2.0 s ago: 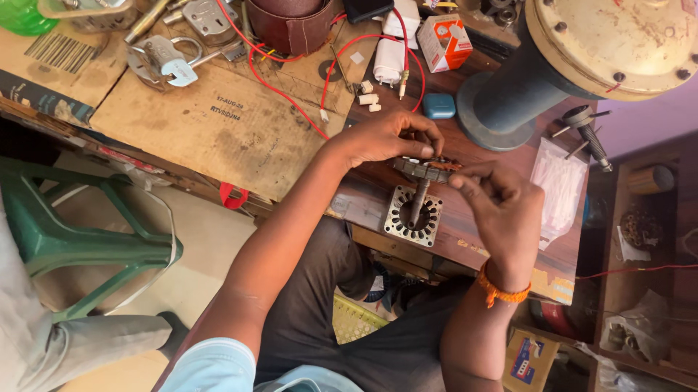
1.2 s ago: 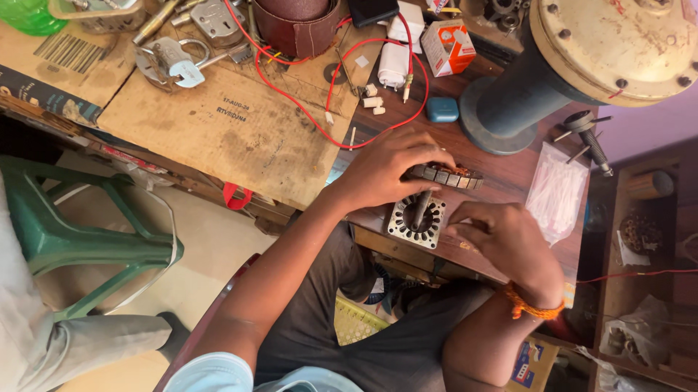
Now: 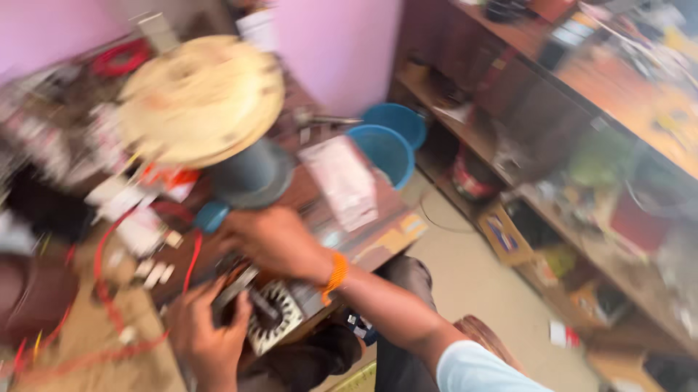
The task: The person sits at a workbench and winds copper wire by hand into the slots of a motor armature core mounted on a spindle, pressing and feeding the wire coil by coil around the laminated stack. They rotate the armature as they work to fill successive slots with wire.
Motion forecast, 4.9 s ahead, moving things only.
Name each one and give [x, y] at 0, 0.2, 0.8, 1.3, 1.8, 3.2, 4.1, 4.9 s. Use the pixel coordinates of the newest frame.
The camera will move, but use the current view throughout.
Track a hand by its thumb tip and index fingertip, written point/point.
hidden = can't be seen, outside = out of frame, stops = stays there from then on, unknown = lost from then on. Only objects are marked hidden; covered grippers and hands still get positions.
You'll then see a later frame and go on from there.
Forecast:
round laminated armature core on spindle: [232, 291] [213, 290] [218, 315] [205, 272] [207, 284] [278, 248] [282, 240] [278, 240]
thin copper winding wire: hidden hidden hidden hidden hidden [273, 211] [272, 208] [300, 276]
left hand: [241, 288]/[219, 280] [199, 298]/[194, 290] [182, 268]/[182, 261] [172, 282]/[166, 267] [199, 284]/[192, 257] [292, 255]/[263, 248] [274, 222]/[261, 212] [276, 249]/[267, 233]
right hand: [224, 245]/[223, 234] [211, 251]/[212, 243] [196, 295]/[189, 279] [205, 318]/[213, 307] [230, 327]/[226, 316] [272, 204]/[277, 199] [273, 203]/[278, 196] [311, 272]/[305, 268]

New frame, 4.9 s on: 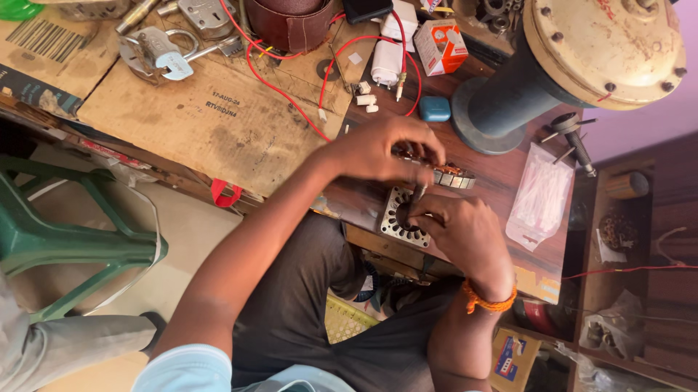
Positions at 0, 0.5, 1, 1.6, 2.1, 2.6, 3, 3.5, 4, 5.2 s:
round laminated armature core on spindle: [438, 175] [439, 177] [435, 177] [426, 174] [435, 174] [438, 177] [436, 178] [440, 178] [422, 174] [429, 177]
thin copper winding wire: [412, 212] [470, 199] [458, 158] [446, 163] [409, 202] [447, 197] [460, 171] [469, 152] [430, 179] [444, 167]
left hand: [430, 179]/[438, 162] [429, 188]/[439, 163] [434, 188]/[435, 163] [434, 161]/[440, 152] [431, 168]/[438, 156] [428, 190]/[441, 162] [426, 188]/[434, 164] [463, 165]/[438, 153] [418, 162]/[423, 157] [421, 188]/[430, 163]
right hand: [416, 218]/[416, 211] [480, 200]/[486, 197] [465, 157]/[471, 156] [458, 163]/[464, 162] [411, 207]/[411, 201] [458, 204]/[456, 199] [469, 172]/[477, 172] [471, 149]/[476, 153] [435, 185]/[443, 180] [455, 167]/[463, 172]

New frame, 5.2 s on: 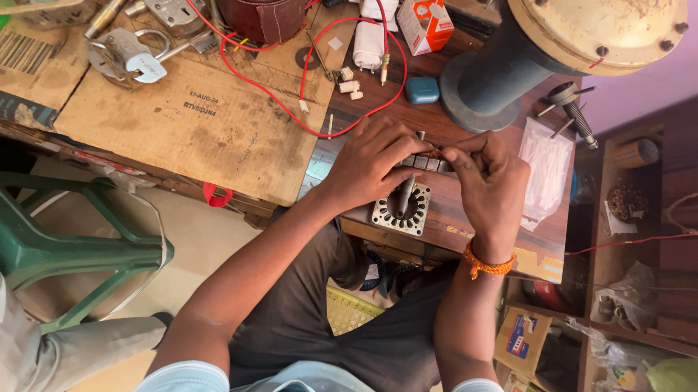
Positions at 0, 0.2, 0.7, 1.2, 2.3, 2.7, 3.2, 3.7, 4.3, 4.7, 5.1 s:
round laminated armature core on spindle: [423, 162] [426, 163] [422, 160] [410, 157] [423, 160] [427, 160] [416, 157] [423, 157] [427, 160] [423, 159] [428, 161]
thin copper winding wire: [438, 150] [450, 139] [453, 129] [408, 172] [440, 157] [449, 135] [438, 145] [401, 189] [449, 172] [436, 148] [455, 132]
left hand: [416, 174]/[422, 147] [420, 174]/[423, 147] [447, 142]/[440, 123] [409, 146]/[417, 142] [425, 174]/[427, 145] [440, 176]/[421, 150] [425, 142]/[433, 134] [418, 147]/[425, 142] [422, 172]/[427, 145] [425, 172]/[426, 147] [446, 142]/[430, 133]
right hand: [449, 150]/[458, 154] [456, 133]/[466, 139] [460, 124]/[467, 128] [412, 176]/[415, 170] [448, 157]/[461, 161] [456, 130]/[465, 135] [444, 145]/[453, 147] [406, 191]/[405, 186] [457, 173]/[465, 171] [446, 150]/[456, 154] [454, 130]/[464, 135]

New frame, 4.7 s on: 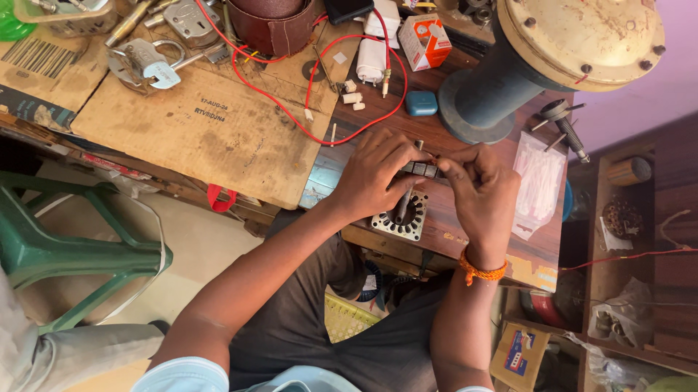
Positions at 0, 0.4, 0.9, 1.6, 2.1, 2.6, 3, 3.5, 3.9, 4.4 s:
thin copper winding wire: [434, 159] [453, 144] [425, 177] [432, 203] [436, 162] [435, 166] [436, 169] [430, 155] [445, 143] [446, 138]
left hand: [423, 181]/[424, 157] [444, 152]/[428, 144] [408, 155]/[413, 151] [420, 184]/[415, 154] [415, 182]/[412, 154] [413, 181]/[411, 155] [410, 180]/[409, 152] [412, 181]/[405, 154] [418, 181]/[411, 153] [427, 151]/[426, 147]
right hand: [444, 161]/[453, 164] [452, 142]/[461, 147] [433, 179]/[439, 177] [439, 206]/[436, 199] [442, 163]/[451, 167] [442, 165]/[451, 164] [444, 170]/[453, 169] [438, 155]/[444, 157] [450, 141]/[456, 143] [453, 140]/[462, 142]

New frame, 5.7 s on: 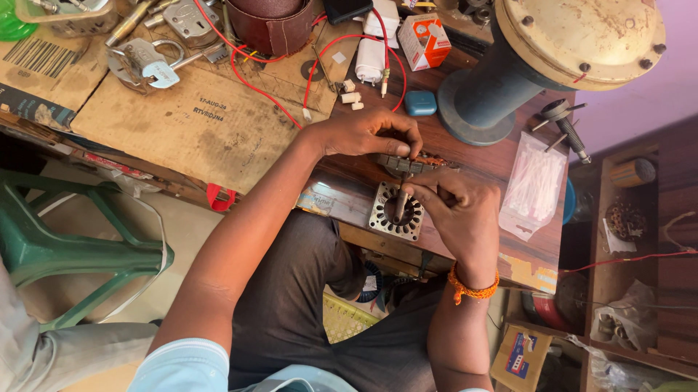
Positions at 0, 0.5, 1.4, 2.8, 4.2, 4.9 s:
thin copper winding wire: [405, 183] [425, 205] [442, 178] [417, 174] [417, 182] [470, 194]
left hand: [409, 157]/[414, 156] [417, 194]/[411, 159] [429, 185]/[415, 154] [409, 157]/[415, 153] [412, 157]/[418, 153] [422, 184]/[433, 158]
right hand: [409, 186]/[413, 179] [431, 210]/[431, 203] [449, 176]/[460, 179] [425, 178]/[432, 176] [421, 184]/[426, 184] [476, 198]/[479, 195]

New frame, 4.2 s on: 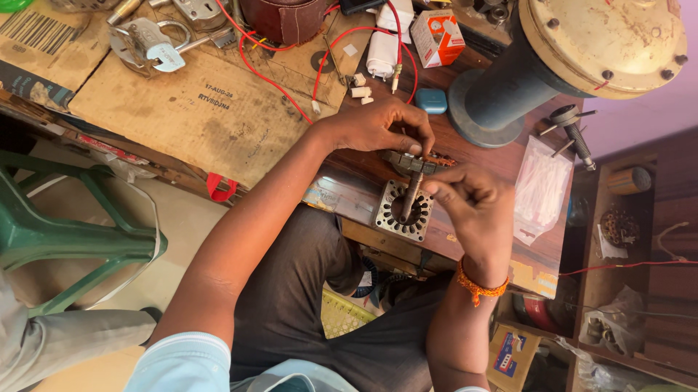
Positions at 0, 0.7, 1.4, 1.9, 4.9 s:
round laminated armature core on spindle: [419, 163] [430, 169] [432, 169] [428, 167] hidden
thin copper winding wire: [422, 181] [473, 196] [462, 145] [457, 140] hidden
left hand: [418, 156]/[424, 152] [428, 183]/[440, 158] [429, 180]/[432, 158] [447, 150]/[448, 130] unknown
right hand: [427, 184]/[431, 184] [480, 200]/[483, 197] [467, 144]/[471, 149] [460, 140]/[465, 142] unknown

